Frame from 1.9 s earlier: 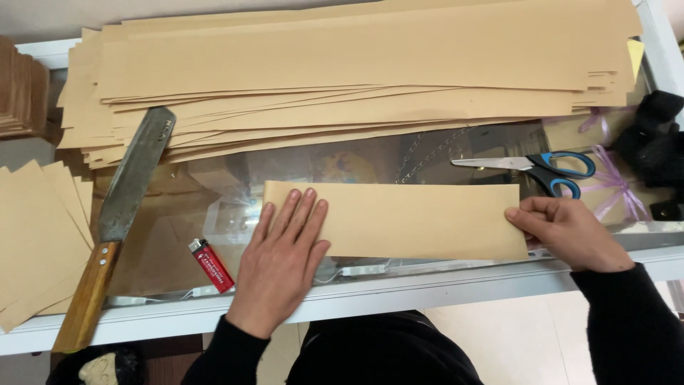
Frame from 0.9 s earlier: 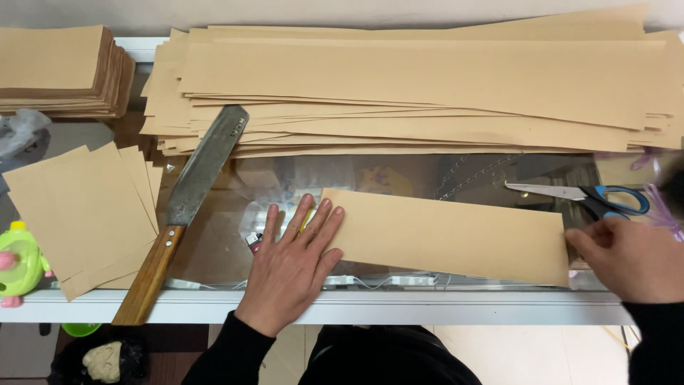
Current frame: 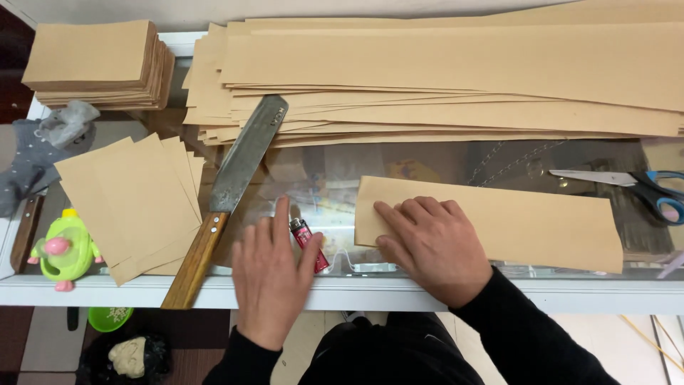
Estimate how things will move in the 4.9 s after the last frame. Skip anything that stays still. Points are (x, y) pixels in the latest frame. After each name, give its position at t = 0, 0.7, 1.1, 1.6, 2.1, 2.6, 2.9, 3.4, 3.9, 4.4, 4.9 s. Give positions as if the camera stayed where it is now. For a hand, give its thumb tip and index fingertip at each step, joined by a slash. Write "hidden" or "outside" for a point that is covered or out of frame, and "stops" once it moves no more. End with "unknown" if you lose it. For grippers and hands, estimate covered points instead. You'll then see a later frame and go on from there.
red lighter: (308, 245) (344, 196) (356, 179) (360, 163) (357, 223) (348, 218) (361, 164) (355, 194) (320, 243) stops
folded brown paper strip: (487, 225) (486, 223) (490, 221) (491, 222) (494, 224) (494, 225) (496, 223) (489, 225) (491, 218) (500, 257) (462, 321)
left hand: (318, 234)/(280, 199) (351, 207)/(351, 186) (354, 191)/(356, 174) (362, 176)/(360, 161) (357, 232)/(360, 216) (351, 230)/(354, 214) (361, 178)/(359, 162) (358, 207)/(358, 190) (318, 248)/(309, 205) (336, 251)/(315, 208) (377, 285)/(375, 294)
right hand: (379, 240)/(382, 201) (366, 255)/(374, 212) (369, 249)/(377, 209) (385, 227)/(390, 207) (394, 212)/(413, 215) (401, 222)/(408, 210) (398, 227)/(398, 212) (400, 227)/(397, 211) (430, 230)/(440, 162) (465, 233)/(474, 231) (448, 310)/(441, 303)

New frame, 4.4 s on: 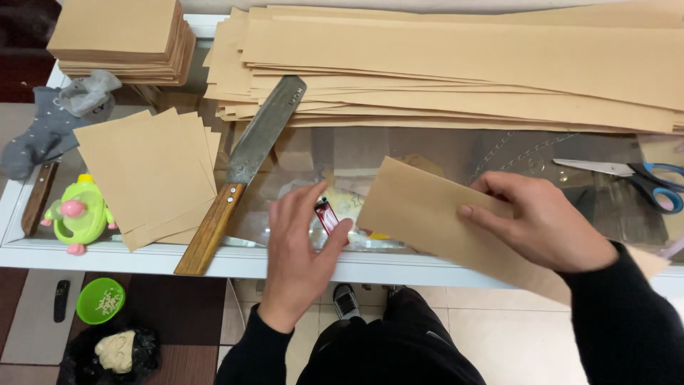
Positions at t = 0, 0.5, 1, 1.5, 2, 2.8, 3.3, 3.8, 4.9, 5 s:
large knife with wooden handle: (242, 172) (242, 172) (239, 176) (278, 188) (337, 233) (388, 228) (416, 225) (355, 241) (370, 246) (401, 244)
folded brown paper strip: (502, 237) (466, 295) (489, 247) (505, 243) (514, 245) (492, 243) (490, 253) (508, 252) (501, 261) (488, 258)
left hand: (346, 226)/(327, 183) (387, 254)/(383, 265) (247, 215)/(212, 186) (277, 225)/(249, 194) (325, 262)/(312, 229) (383, 252)/(364, 222) (404, 250)/(389, 220) (347, 266)/(329, 233) (363, 269)/(345, 236) (389, 266)/(370, 234)
right hand: (469, 214)/(477, 213) (451, 287)/(443, 283) (509, 261)/(491, 266) (522, 250)/(507, 260) (532, 247)/(515, 254) (507, 256)/(500, 258) (505, 269)/(497, 269) (524, 267)/(513, 268) (516, 275)/(505, 274) (507, 279)/(496, 278)

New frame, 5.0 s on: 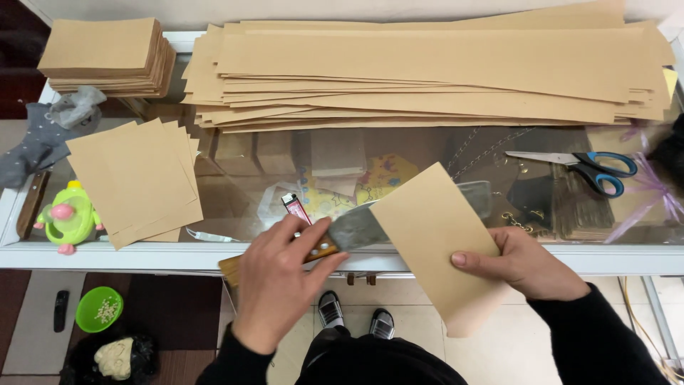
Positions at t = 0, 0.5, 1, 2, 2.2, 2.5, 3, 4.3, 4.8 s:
large knife with wooden handle: (355, 231) (333, 224) (366, 227) (361, 226) (317, 211) (232, 181) (221, 170) stops
folded brown paper strip: (444, 246) (455, 250) (435, 251) (435, 269) (444, 265) (463, 223) (459, 193) (327, 169) (385, 186)
left hand: (345, 253)/(328, 224) (324, 249)/(310, 219) (358, 249)/(345, 216) (347, 250)/(335, 215) (313, 237)/(295, 206) (232, 215)/(207, 188) (261, 205)/(246, 175) (245, 167)/(264, 169) (372, 210)/(376, 163)
right hand: (458, 263)/(452, 265) (471, 266)/(469, 267) (453, 273)/(451, 276) (456, 289)/(453, 286) (462, 285)/(460, 286) (456, 214)/(460, 210) (422, 173)/(412, 153) (462, 216)/(448, 212) (438, 194)/(437, 203)

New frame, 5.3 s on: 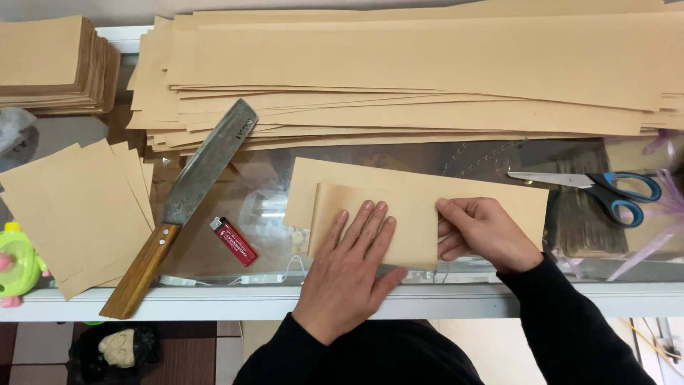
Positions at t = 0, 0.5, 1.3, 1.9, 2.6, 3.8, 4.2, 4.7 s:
red lighter: (234, 242) (234, 242) (234, 242) (234, 242) (234, 242) (234, 242) (224, 247) (270, 216)
left hand: (406, 272)/(389, 218) (344, 245)/(334, 200) (335, 243)/(327, 200) (338, 245)/(327, 201) (337, 245)/(327, 202) (332, 241)/(321, 201) (256, 238)/(216, 213) (295, 219)/(287, 204)
right hand: (444, 202)/(433, 226) (432, 218)/(438, 229) (434, 218)/(436, 227) (434, 232)/(440, 230) (436, 230)/(438, 230) (338, 231)/(340, 213) (329, 245)/(330, 215) (317, 258)/(325, 219)

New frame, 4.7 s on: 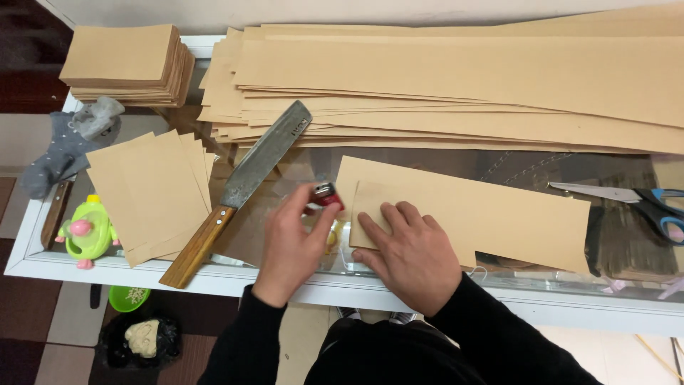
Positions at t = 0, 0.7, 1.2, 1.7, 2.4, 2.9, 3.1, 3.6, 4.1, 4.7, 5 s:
red lighter: (327, 198) (354, 162) (355, 213) (324, 245) (296, 247) (291, 237) stops
large knife with wooden handle: (236, 194) (236, 194) (236, 194) (236, 194) (236, 194) (236, 194) (236, 194) (234, 202) (265, 213) (336, 238) (395, 222)
folded brown paper strip: (414, 224) (414, 219) (418, 223) (415, 224) (415, 230) (380, 280) (388, 277) (409, 243) (492, 228) (500, 228) (473, 237)
left hand: (339, 210)/(333, 196) (355, 176)/(353, 161) (356, 226)/(358, 210) (331, 258)/(326, 224) (303, 253)/(277, 214) (343, 279)/(341, 281) (324, 265)/(329, 265) (245, 231)/(214, 202) (265, 247)/(235, 211) (324, 269)/(309, 235) (381, 249)/(369, 220)
right hand: (355, 250)/(363, 215) (355, 248)/(363, 215) (359, 247)/(371, 214) (386, 237)/(388, 204) (420, 216)/(433, 207) (404, 287)/(402, 244) (412, 280)/(414, 284) (422, 263)/(418, 260) (509, 241)/(492, 243) (515, 244)/(500, 240) (488, 258)/(479, 254)

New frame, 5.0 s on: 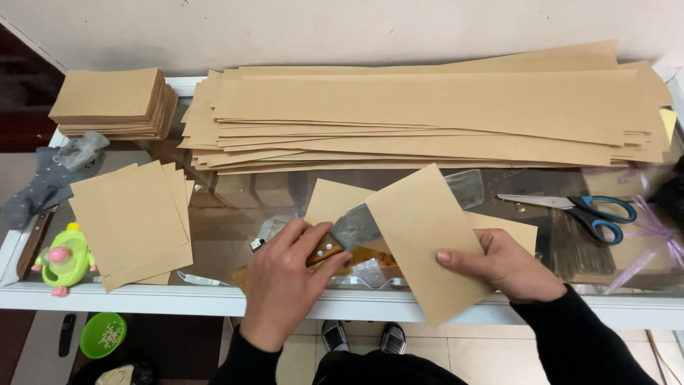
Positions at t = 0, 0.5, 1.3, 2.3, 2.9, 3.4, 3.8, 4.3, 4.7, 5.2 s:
large knife with wooden handle: (355, 230) (367, 226) (366, 236) (376, 235) (314, 242) (363, 233) (318, 243) (357, 239) (282, 220) (251, 213)
folded brown paper strip: (432, 243) (441, 246) (438, 249) (442, 257) (457, 253) (436, 264) (452, 267) (433, 280) (431, 278) (389, 231)
left hand: (343, 254)/(331, 229) (357, 247)/(345, 221) (357, 256)/(347, 226) (367, 252)/(355, 223) (304, 266)/(293, 234) (350, 255)/(342, 224) (306, 268)/(294, 235) (342, 262)/(336, 231) (273, 246)/(259, 215) (258, 234)/(233, 211)
right hand: (444, 261)/(440, 259) (454, 261)/(451, 263) (452, 264)/(447, 261) (457, 273)/(450, 268) (469, 270)/(465, 270) (451, 278)/(447, 274) (464, 281)/(466, 284) (447, 292)/(454, 297) (445, 289)/(450, 293) (395, 248)/(394, 257)

